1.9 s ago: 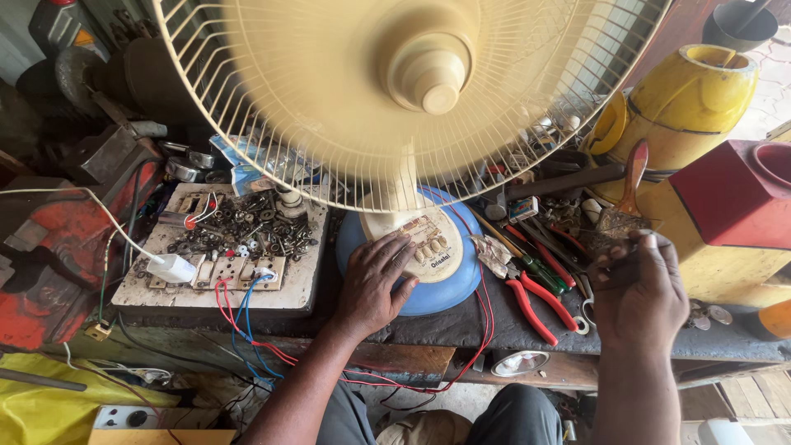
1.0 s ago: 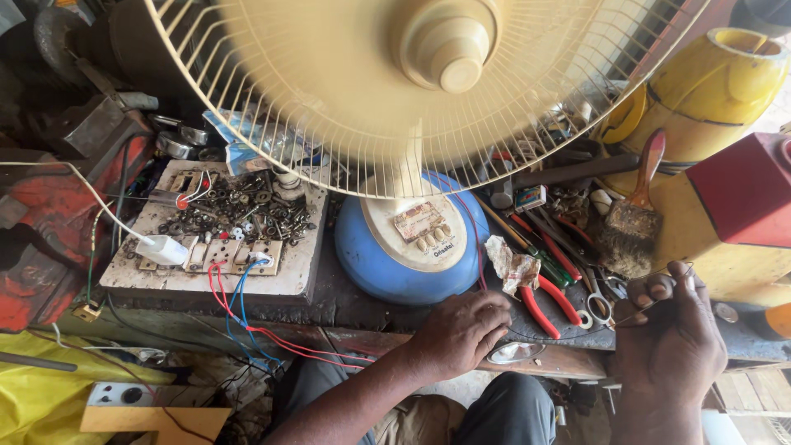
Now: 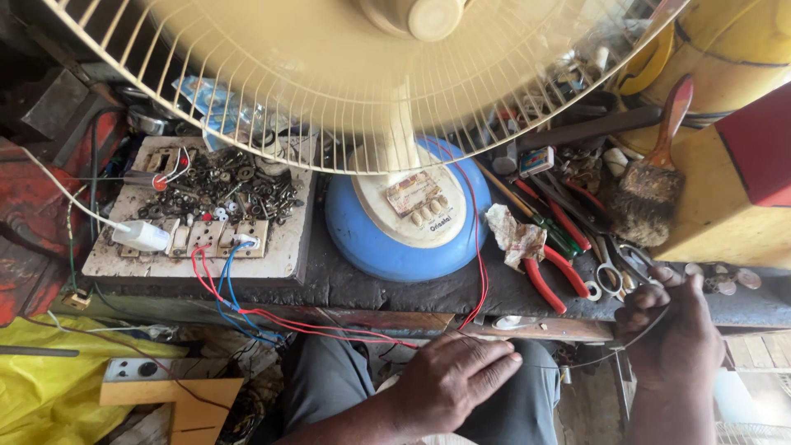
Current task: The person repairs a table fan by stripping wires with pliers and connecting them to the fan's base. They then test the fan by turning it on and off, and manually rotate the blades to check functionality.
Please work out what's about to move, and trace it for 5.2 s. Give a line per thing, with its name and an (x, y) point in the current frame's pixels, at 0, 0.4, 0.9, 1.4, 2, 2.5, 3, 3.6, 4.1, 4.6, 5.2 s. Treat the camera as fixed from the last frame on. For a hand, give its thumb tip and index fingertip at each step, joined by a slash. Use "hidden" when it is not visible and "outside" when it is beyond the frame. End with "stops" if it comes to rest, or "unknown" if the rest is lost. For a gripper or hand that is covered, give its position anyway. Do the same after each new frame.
red-handled cutting pliers: (544, 267) (544, 267) (523, 273) (530, 306) (537, 408) (531, 387) (526, 397) (523, 393) (519, 392) stops
thin metal wire: (599, 358) (533, 363) (516, 355) (516, 358) (510, 352) (505, 353) (491, 364) (499, 366) (494, 366) stops
left hand: (496, 384)/(519, 359) (480, 379)/(495, 356) (468, 373)/(479, 350) (464, 371)/(479, 350) (465, 370)/(479, 346) (467, 367)/(480, 346) (458, 378)/(463, 359) (471, 367)/(482, 365) (466, 365)/(477, 365) stops
right hand: (701, 281)/(661, 278) (544, 326)/(564, 296) (535, 308)/(559, 273) (544, 351)/(560, 293) (537, 439)/(535, 409) (530, 412)/(533, 389) (525, 417)/(523, 395) (514, 416)/(512, 392) (510, 412)/(502, 396) (511, 412)/(502, 398) (498, 417)/(500, 402)

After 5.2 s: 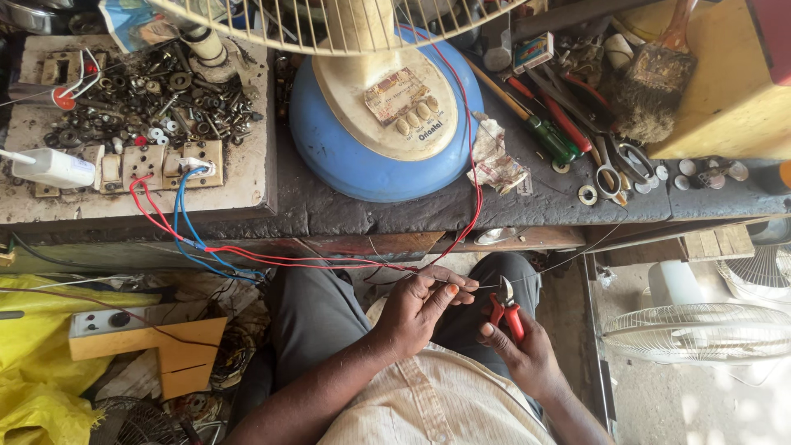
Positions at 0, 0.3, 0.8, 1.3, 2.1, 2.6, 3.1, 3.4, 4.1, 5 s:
red-handled cutting pliers: (507, 310) (508, 314) (508, 317) (507, 305) (515, 303) (514, 302) (507, 304) (508, 305) (636, 189) (590, 119)
thin metal wire: (480, 287) (483, 287) (485, 290) (481, 281) (479, 277) (480, 279) (478, 282) (472, 295) (414, 295) (370, 274)
left hand: (454, 286)/(465, 285) (453, 284)/(464, 285) (455, 286)/(465, 286) (450, 282)/(460, 281) (455, 282)/(463, 279) (454, 284)/(462, 279) (461, 295)/(466, 286) (466, 305)/(468, 295) (439, 296)/(445, 294) (405, 293)/(404, 283)
right hand: (485, 329)/(486, 314) (485, 331)/(489, 312) (487, 329)/(488, 319) (493, 318)/(489, 297) (505, 318)/(527, 276) (505, 315)/(516, 291) (497, 318)/(500, 296) (500, 323)/(503, 302) (623, 223)/(661, 169) (458, 301)/(459, 288)

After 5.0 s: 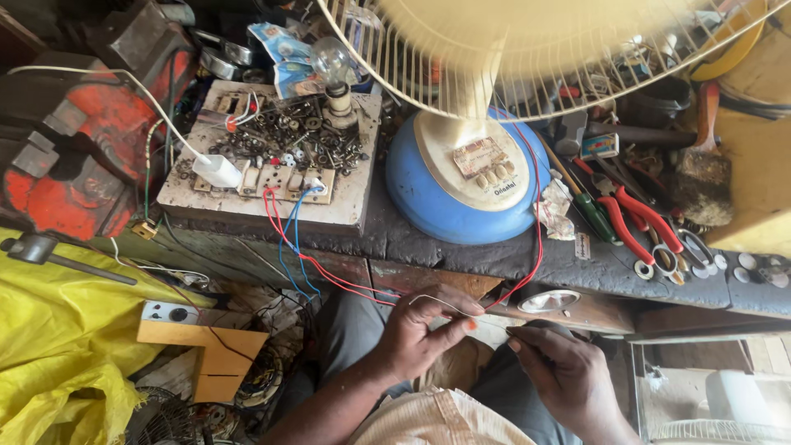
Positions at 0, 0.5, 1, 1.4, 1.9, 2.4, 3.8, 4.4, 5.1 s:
thin metal wire: (445, 304) (430, 293) (428, 298) hidden hidden hidden hidden hidden (521, 195)
left hand: (473, 326)/(475, 316) (460, 315)/(456, 309) (431, 301)/(429, 290) (490, 245)/(480, 197) (509, 215)/(492, 160) (506, 219)/(489, 167) (486, 122)/(486, 125) (512, 207)/(504, 167) (510, 223)/(488, 212)
right hand: (515, 348)/(517, 335) (504, 351)/(506, 339) (556, 326)/(562, 320) (626, 311)/(623, 308) (631, 235)/(626, 228) (647, 202)/(643, 200) (595, 235)/(591, 234) (595, 237)/(590, 236) (549, 190)/(555, 186)

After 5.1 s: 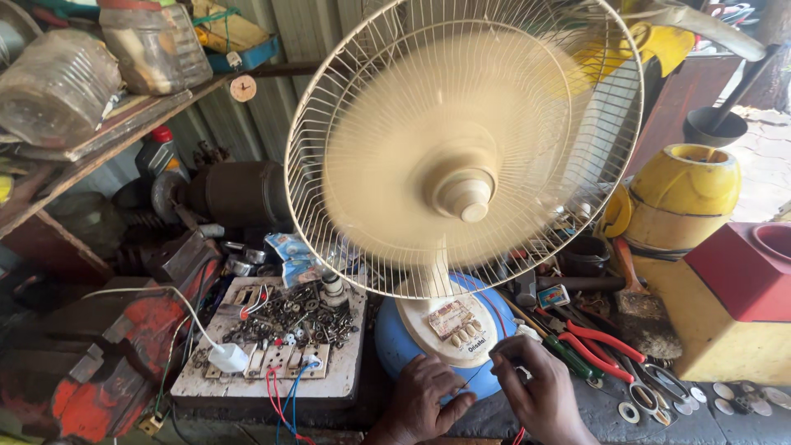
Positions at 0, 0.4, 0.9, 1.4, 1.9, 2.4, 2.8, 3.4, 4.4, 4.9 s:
thin metal wire: (477, 370) (482, 360) hidden hidden hidden hidden (485, 361) hidden (456, 249) hidden
left hand: (473, 396)/(456, 389) (467, 384)/(449, 384) (467, 387)/(452, 382) (466, 389)/(449, 385) (464, 390)/(445, 390) (458, 383)/(442, 385) (470, 393)/(448, 390) (469, 339)/(443, 333) (460, 273)/(441, 250) (382, 206)/(343, 160)
right hand: (497, 363)/(501, 359) (490, 297)/(509, 273) (457, 233)/(444, 204) (454, 231)/(451, 202) (454, 230)/(448, 203) (466, 256)/(485, 209) (530, 361)/(534, 315) (612, 315)/(617, 297) (645, 223)/(644, 212) (630, 269)/(629, 257)

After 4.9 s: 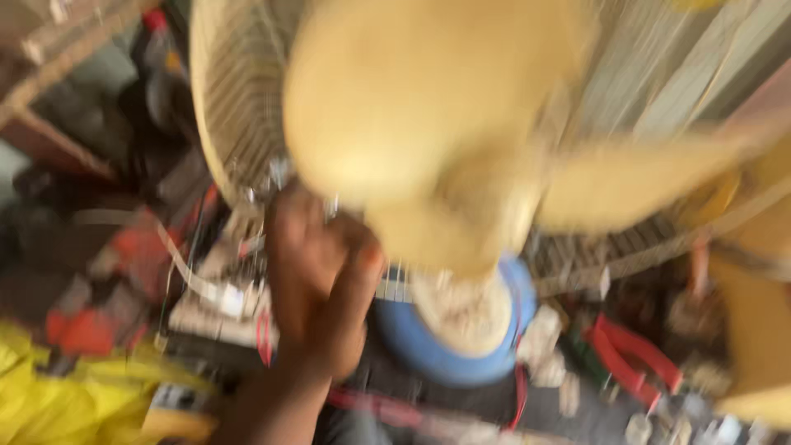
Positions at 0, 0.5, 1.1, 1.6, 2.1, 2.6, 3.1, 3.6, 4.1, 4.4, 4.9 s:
cream table fan blades: (482, 198) (482, 198) (490, 208) (502, 207) (508, 218) (523, 222) (523, 218) (525, 219) (523, 215) (524, 208) (523, 216)
left hand: (367, 253)/(331, 179) (369, 238)/(372, 188) (394, 200)/(416, 177) (377, 213)/(387, 188) (393, 266)/(415, 224) (433, 290)/(439, 243) (473, 270)/(441, 214) (479, 207)/(448, 183) (479, 182)/(459, 165) (479, 177)/(461, 157) (471, 186)/(450, 170)
right hand: (672, 309)/(675, 297) outside (713, 120)/(686, 79) (626, 109)/(615, 94) (564, 126)/(587, 112) (566, 143)/(590, 138) (556, 135)/(571, 129) (562, 135)/(578, 138) (560, 136)/(583, 141) (560, 124)/(581, 129) (624, 162)/(585, 139)

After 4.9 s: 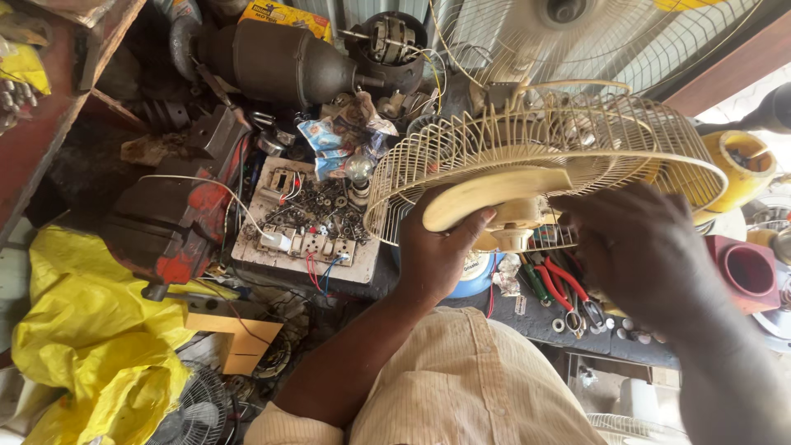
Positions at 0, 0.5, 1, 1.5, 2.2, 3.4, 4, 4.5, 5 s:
cream table fan blades: (512, 210) (509, 211) (509, 212) (509, 211) (511, 214) (514, 218) (520, 219) (509, 231) (509, 231)
left hand: (488, 214)/(475, 195) (484, 217)/(474, 195) (484, 216)/(475, 196) (485, 216)/(477, 200) (488, 218)/(485, 207) (494, 216)/(491, 205) (492, 233)/(479, 206) (439, 287)/(437, 279) (455, 317)/(446, 269)
right hand: (575, 229)/(561, 205) (557, 213)/(565, 196) (557, 208)/(554, 192) (545, 205)/(547, 186) (540, 210)/(540, 188) (545, 217)/(548, 199) (551, 217)/(579, 206) (505, 321)/(504, 309) (456, 300)/(465, 269)

